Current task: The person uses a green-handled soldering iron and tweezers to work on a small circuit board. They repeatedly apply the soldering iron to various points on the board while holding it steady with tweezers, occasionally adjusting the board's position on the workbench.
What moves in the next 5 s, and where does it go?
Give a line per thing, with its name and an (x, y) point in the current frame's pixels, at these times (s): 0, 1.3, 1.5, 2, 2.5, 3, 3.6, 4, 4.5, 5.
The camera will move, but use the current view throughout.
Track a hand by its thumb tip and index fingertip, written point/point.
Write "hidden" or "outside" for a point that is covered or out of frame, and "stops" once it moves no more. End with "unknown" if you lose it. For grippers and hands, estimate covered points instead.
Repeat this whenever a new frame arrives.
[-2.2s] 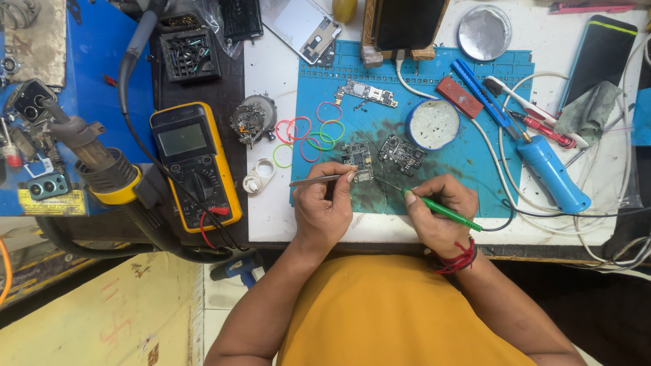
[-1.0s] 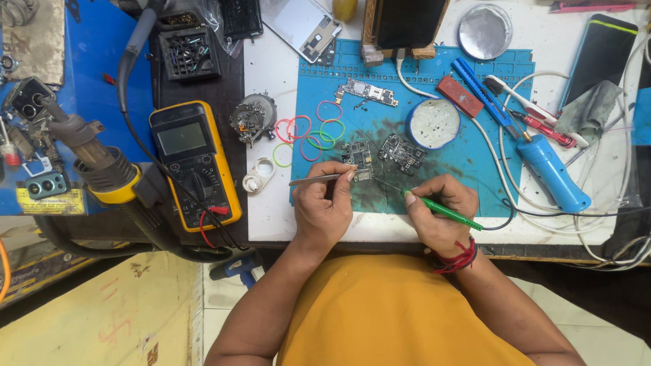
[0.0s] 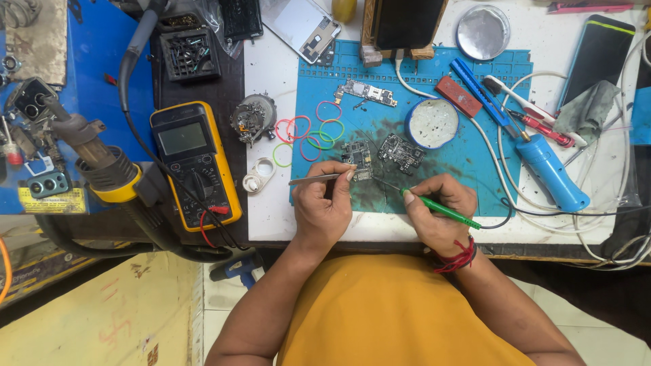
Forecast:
green-handled soldering iron: (435, 205) (406, 187) (422, 192) (429, 202) (433, 204) (430, 204) (431, 205) (434, 202) (429, 209) (428, 203)
metal tweezers: (324, 177) (305, 184) (315, 190) (327, 186) stops
small circuit board with gold patches: (357, 160) (363, 149) stops
left hand: (349, 170)/(348, 167) (332, 181)/(327, 174) (342, 185)/(337, 179) (353, 179)/(349, 174) stops
right hand: (410, 192)/(417, 193) (376, 183)/(391, 148) (409, 196)/(420, 165) (407, 188)/(414, 184) (409, 193)/(418, 191) (406, 192)/(416, 192) (407, 192)/(416, 192) (414, 190)/(421, 186) (408, 195)/(416, 194) (406, 192)/(415, 191)

